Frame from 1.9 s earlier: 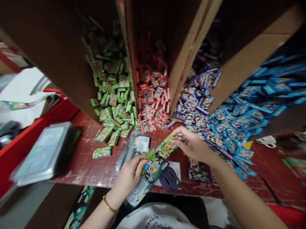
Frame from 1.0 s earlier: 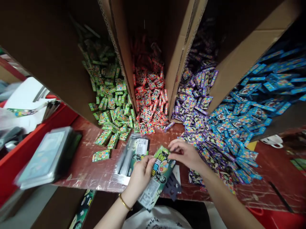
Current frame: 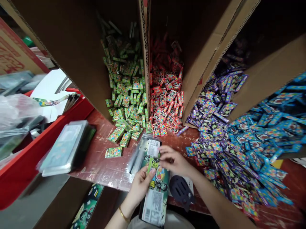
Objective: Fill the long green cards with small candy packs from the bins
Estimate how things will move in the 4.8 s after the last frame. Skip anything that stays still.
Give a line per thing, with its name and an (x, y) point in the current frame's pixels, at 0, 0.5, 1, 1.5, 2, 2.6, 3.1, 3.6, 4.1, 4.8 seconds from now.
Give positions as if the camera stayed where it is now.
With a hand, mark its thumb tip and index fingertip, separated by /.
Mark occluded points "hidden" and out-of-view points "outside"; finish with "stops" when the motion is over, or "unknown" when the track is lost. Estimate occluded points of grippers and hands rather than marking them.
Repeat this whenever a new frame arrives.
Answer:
long green card in clear sleeve: (156, 193) (154, 186) (170, 192) (182, 201) (180, 201) (173, 195) (178, 203) (174, 187) (171, 171) (175, 190)
red candy pack: (162, 130) (165, 134) (182, 147) (195, 165) (193, 168) hidden hidden hidden hidden hidden
purple candy pack: hidden hidden hidden hidden hidden hidden hidden hidden (208, 119) (182, 162)
left hand: (155, 169)/(157, 170) (152, 162)/(154, 160) (166, 167)/(169, 162) (177, 174)/(181, 171) (179, 175)/(183, 172) (170, 165)/(173, 162) (178, 173)/(181, 168) (169, 159)/(170, 157) (172, 156)/(170, 152) (176, 169)/(174, 167)
right hand: (160, 162)/(160, 163) (164, 131)/(164, 126) (187, 147)/(184, 141) (196, 173)/(186, 156) (186, 169)/(181, 165) (176, 166)/(174, 162) (181, 173)/(180, 170) (179, 167)/(182, 166) (205, 121)/(208, 115) (193, 166)/(195, 165)

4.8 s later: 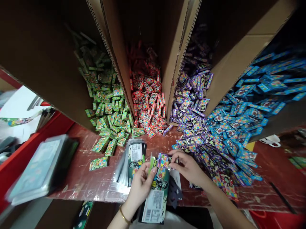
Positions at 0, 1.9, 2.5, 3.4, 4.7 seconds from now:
long green card in clear sleeve: (157, 191) (165, 169) (160, 194) (165, 197) (150, 204)
blue candy pack: hidden (211, 123) (169, 157) (172, 163) hidden
left hand: (157, 169)/(157, 168) (163, 160)/(162, 160) (160, 173)/(160, 173) (165, 176)/(165, 176) (144, 175)/(143, 175)
right hand: (173, 164)/(174, 163) (213, 126)/(214, 127) (175, 168)/(178, 165) (173, 165)/(167, 161) (153, 176)/(154, 173)

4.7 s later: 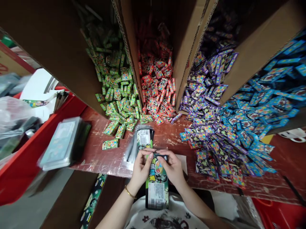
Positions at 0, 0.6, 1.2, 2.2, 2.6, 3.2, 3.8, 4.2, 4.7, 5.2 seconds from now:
long green card in clear sleeve: (157, 180) (155, 180) (156, 179) (156, 180) (158, 181) (154, 164) (163, 179) (162, 181) (163, 186) (162, 188)
left hand: (152, 155)/(151, 155) (148, 152)/(150, 154) (153, 154)/(152, 155) (155, 154)/(153, 154) (163, 160)/(158, 154) (148, 146)/(143, 144) (173, 167)/(162, 144) (165, 166)/(153, 151) (161, 156)/(154, 156) (160, 154)/(160, 152)
right hand: (161, 157)/(161, 155) (156, 154)/(156, 152) (168, 155)/(167, 151) (169, 148)/(170, 137) (160, 153)/(156, 138) (163, 151)/(161, 143) (171, 140)/(169, 130) (174, 158)/(182, 148) (172, 159)/(177, 150) (168, 154)/(171, 145)

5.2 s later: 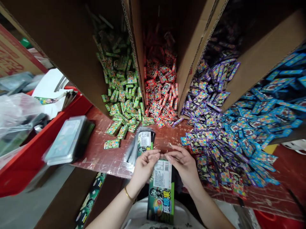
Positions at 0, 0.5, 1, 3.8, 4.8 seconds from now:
left hand: (161, 155)/(160, 154) (167, 163)/(162, 159) (165, 156)/(166, 160) (158, 142)/(152, 135) (144, 151)/(142, 138)
right hand: (169, 156)/(172, 148) (171, 159)/(173, 151) (172, 152)/(174, 154) outside/(305, 170) (143, 144)/(144, 147)

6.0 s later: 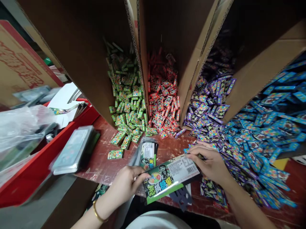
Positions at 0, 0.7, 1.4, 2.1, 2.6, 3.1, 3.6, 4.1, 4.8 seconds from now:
long green card in clear sleeve: (171, 177) (172, 170) (167, 155) (140, 163) (133, 150) (159, 153) (167, 159) (166, 166) (153, 168)
green candy pack: (151, 131) (151, 131) (151, 131) (150, 132) (173, 140) (183, 143) (188, 162) hidden hidden
left hand: (146, 175)/(143, 184) (173, 154)/(171, 157) (170, 149)/(165, 144) (134, 166)/(136, 166) (126, 153)/(124, 152) (149, 153)/(148, 152) (153, 155)/(153, 155) (158, 163)/(148, 144) (153, 154)/(154, 159)
right hand: (191, 154)/(193, 161) (184, 152)/(183, 153) (175, 162)/(168, 158) (148, 138)/(146, 134) (173, 131)/(177, 130) (190, 148)/(198, 144) (191, 157)/(190, 151) (180, 167)/(180, 169) (183, 145)/(187, 140)

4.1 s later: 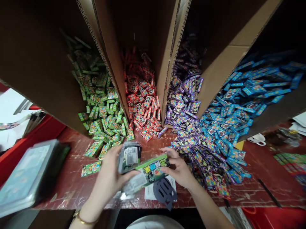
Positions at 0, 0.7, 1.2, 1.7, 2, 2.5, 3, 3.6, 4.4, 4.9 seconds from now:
long green card in clear sleeve: (146, 173) (132, 178) (124, 180) (136, 176) (140, 180) (145, 183) (147, 185) (147, 189) (144, 188) (147, 193)
red candy pack: hidden hidden (146, 133) (159, 144) (166, 145) (163, 152) (163, 146) (157, 157) hidden hidden
purple candy pack: hidden hidden hidden hidden hidden hidden hidden hidden (165, 142) (154, 156)
left hand: (138, 171)/(127, 151) (132, 162)/(135, 167) (125, 164)/(130, 166) (137, 162)/(139, 168) (143, 164)/(143, 170) (145, 165)/(147, 171) (150, 170)/(149, 176) (149, 168)/(150, 175) (143, 165)/(144, 167) (147, 168)/(148, 172)
right hand: (160, 170)/(161, 171) (165, 145)/(168, 139) (143, 138)/(144, 134) (164, 144)/(160, 142) (168, 143)/(173, 137) (165, 154)/(164, 151) (167, 147)/(169, 137) (159, 153)/(156, 158) (164, 140)/(161, 139) (154, 155)/(151, 147)

